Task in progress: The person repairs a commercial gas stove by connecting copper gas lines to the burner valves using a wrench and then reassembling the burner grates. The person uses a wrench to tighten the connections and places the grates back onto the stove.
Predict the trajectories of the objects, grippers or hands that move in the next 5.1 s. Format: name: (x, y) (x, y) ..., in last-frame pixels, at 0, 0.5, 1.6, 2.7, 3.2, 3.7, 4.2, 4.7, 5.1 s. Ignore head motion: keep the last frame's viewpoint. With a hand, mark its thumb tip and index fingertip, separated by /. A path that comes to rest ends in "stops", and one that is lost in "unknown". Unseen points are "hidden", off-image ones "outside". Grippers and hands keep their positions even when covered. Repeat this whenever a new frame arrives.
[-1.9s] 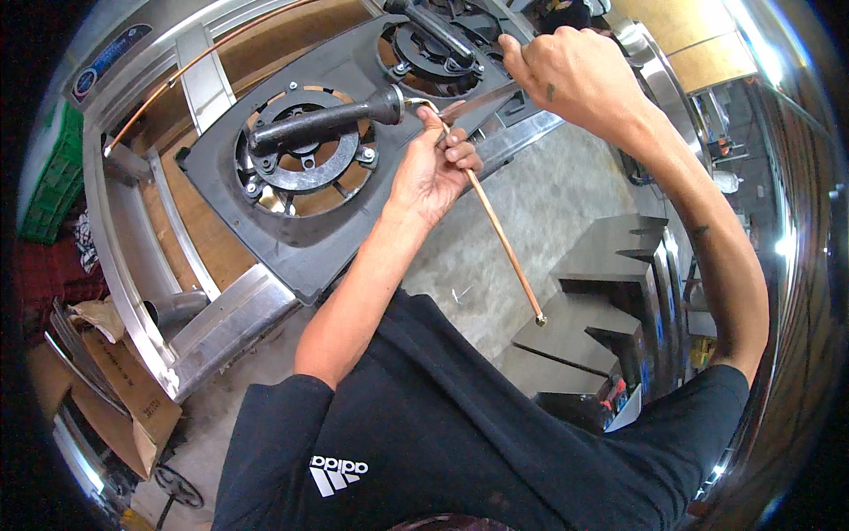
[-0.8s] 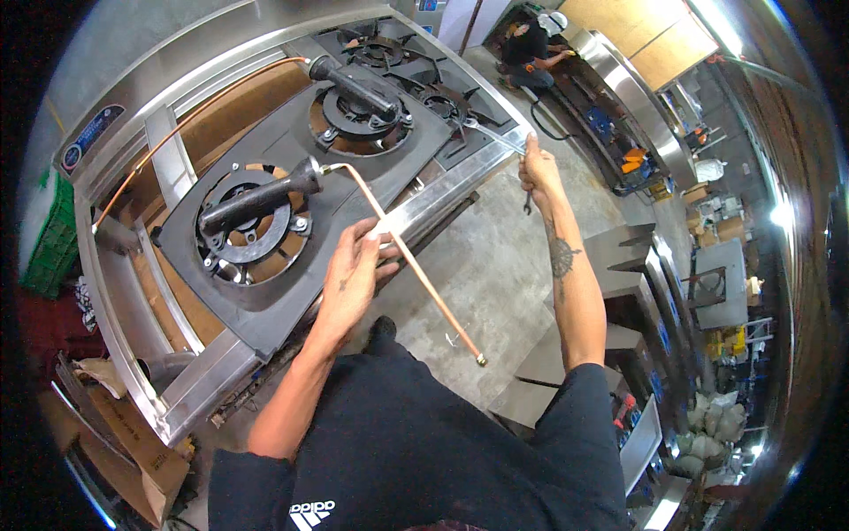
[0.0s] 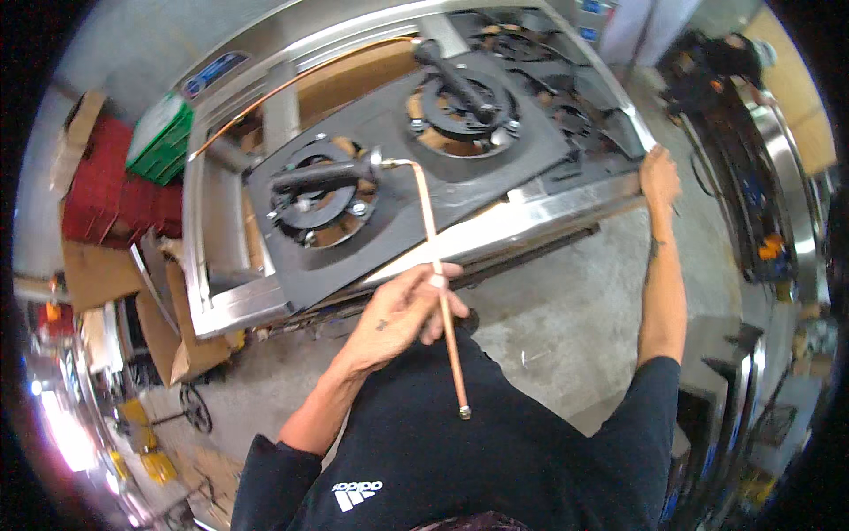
bent copper gas pipe with brass nuts: (439, 276) (449, 265) (486, 245) (491, 239) (489, 245) (489, 243) (489, 243) (492, 246) (503, 248)
large steel adjustable wrench: (645, 139) (642, 131) (642, 133) (647, 146) (652, 155) (647, 145) (647, 145) (647, 145) hidden
small open-end wrench: (670, 199) (669, 189) hidden hidden (656, 174) (652, 174) (648, 174) (638, 174) hidden
left hand: (439, 279)/(457, 274) (465, 280)/(469, 284) (504, 255)/(507, 258) (506, 251)/(518, 250) (512, 261)/(524, 264) (430, 276)/(434, 272) (396, 184)/(397, 156) (432, 185)/(437, 169) (456, 182)/(460, 171)
right hand: (651, 145)/(658, 155) (645, 141)/(659, 150) (644, 141)/(653, 146) (648, 166)/(655, 158) (661, 181)/(667, 176) (658, 153)/(660, 147) (667, 133)/(670, 121) (524, 255)/(538, 258) (524, 257)/(537, 264)

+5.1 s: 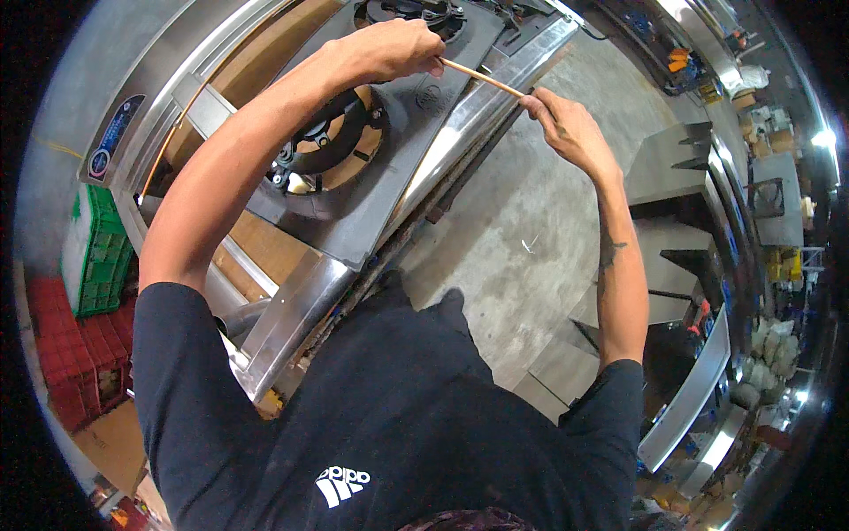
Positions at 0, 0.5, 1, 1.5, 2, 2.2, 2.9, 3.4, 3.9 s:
bent copper gas pipe with brass nuts: (515, 93) (517, 90) (519, 94) (514, 97) (514, 97) (515, 99) (520, 111) (524, 118) (435, 54)
left hand: (438, 69)/(432, 63) (411, 51)/(425, 50) (415, 51)/(428, 48) (434, 67)/(421, 48) (418, 52)/(430, 46) (418, 51)/(435, 43) (434, 57)/(430, 51) (424, 53)/(434, 41) (422, 52)/(417, 47)
right hand: (527, 100)/(534, 107) (529, 97)/(530, 100) (530, 100)/(534, 104) (526, 106)/(539, 115) (526, 105)/(535, 113) (526, 105)/(540, 121) (464, 79)/(484, 84) (452, 71)/(462, 70) (438, 70)/(450, 66)

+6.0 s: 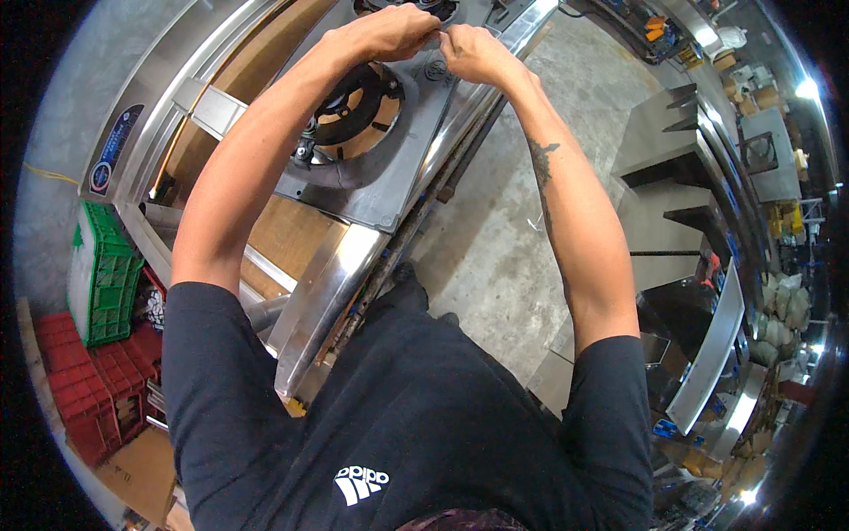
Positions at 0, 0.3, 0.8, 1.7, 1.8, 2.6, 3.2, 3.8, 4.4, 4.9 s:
bent copper gas pipe with brass nuts: (442, 31) (441, 34) (524, 92) hidden hidden (550, 107) (540, 87) (531, 80) (511, 81) (491, 87)
left hand: (424, 40)/(427, 34) (432, 39)/(427, 34) (430, 34)/(424, 31) (427, 40)/(426, 35) (429, 39)/(426, 35) (425, 31)/(425, 27) (429, 31)/(428, 25) (427, 30)/(434, 24) (435, 40)/(427, 36) (510, 98)/(511, 109)
right hand: (439, 38)/(451, 46) (439, 40)/(449, 48) (438, 32)/(453, 41) (447, 42)/(452, 45) (447, 43)/(453, 45) (454, 41)/(450, 34) (449, 36)/(459, 37) (452, 41)/(455, 42) (449, 33)/(447, 54) (455, 31)/(440, 26)

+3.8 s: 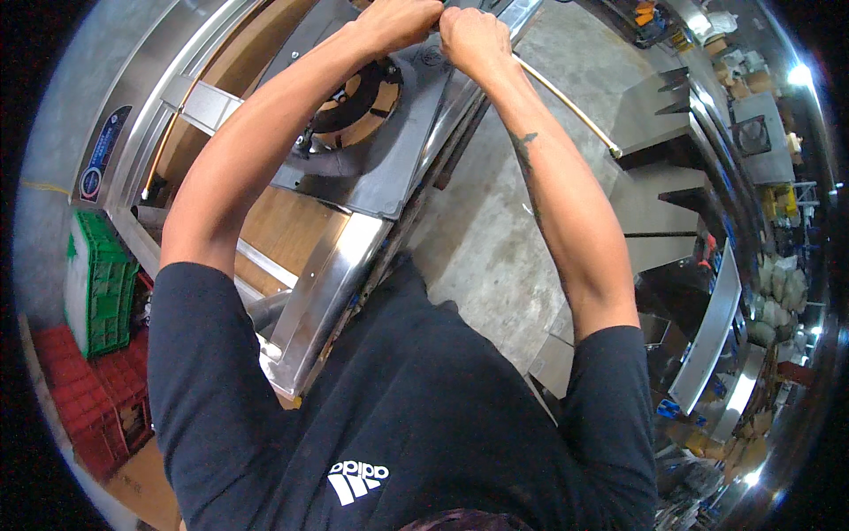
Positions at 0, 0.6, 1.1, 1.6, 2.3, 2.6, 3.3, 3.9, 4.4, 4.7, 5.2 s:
bent copper gas pipe with brass nuts: (528, 69) (510, 70) (490, 75) (484, 76) (486, 79) (488, 79) (474, 60) (482, 77) stops
left hand: (422, 20)/(428, 14) (433, 29)/(424, 25) (510, 86)/(510, 97) (527, 99)/(522, 108) (545, 111)/(517, 126) (523, 99)/(497, 98) (490, 39)/(473, 37) (451, 56)/(437, 54) stops
right hand: (447, 30)/(450, 32) (445, 22)/(443, 43) (452, 20)/(436, 15) (460, 46)/(447, 51) (467, 51)/(455, 53) (468, 55)/(460, 56) (437, 20)/(421, 35) (435, 34)/(424, 37) stops

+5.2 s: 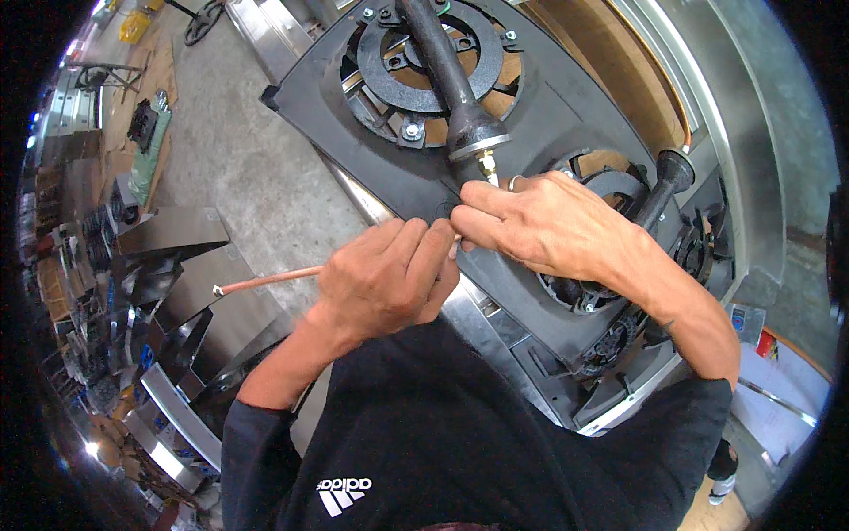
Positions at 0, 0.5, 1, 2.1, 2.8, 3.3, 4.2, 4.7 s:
bent copper gas pipe with brass nuts: (375, 262) (383, 266) (382, 264) (392, 272) (388, 279) (382, 276) (375, 261) (375, 262)
left hand: (433, 244)/(440, 232) (444, 249)/(445, 237) (441, 252)/(441, 237) (452, 258)/(450, 248) (458, 256)/(441, 268) (452, 255)/(433, 268) (444, 250)/(425, 263) (462, 254)/(447, 259)
right hand: (484, 239)/(484, 220) (492, 242)/(486, 225) (496, 241)/(479, 222) (495, 260)/(463, 224) (487, 262)/(484, 241) (480, 254)/(485, 240) (479, 251)/(476, 233) (479, 250)/(482, 233)

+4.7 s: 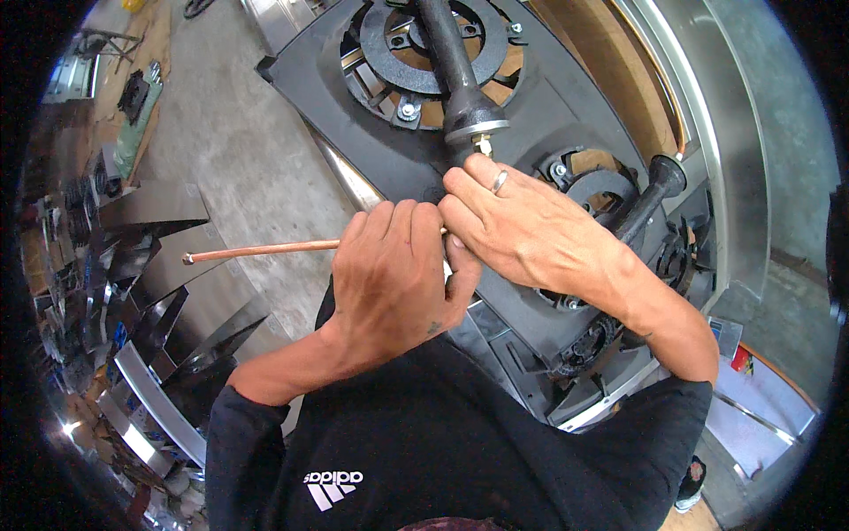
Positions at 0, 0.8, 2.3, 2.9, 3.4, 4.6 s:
bent copper gas pipe with brass nuts: (358, 243) (357, 236) (359, 219) (357, 185) (381, 190) (343, 213)
large steel adjustable wrench: hidden hidden hidden (567, 414) (563, 415) (521, 252)
left hand: (448, 240)/(433, 244) (448, 233)/(415, 248) (431, 215)/(434, 202) (408, 176)/(409, 154) (416, 184)/(407, 158) (427, 227)/(431, 186)
right hand: (466, 238)/(470, 221) (472, 234)/(478, 221) (730, 250)/(760, 209) (579, 429)/(587, 428) (538, 424)/(555, 426) (570, 311)/(576, 286)

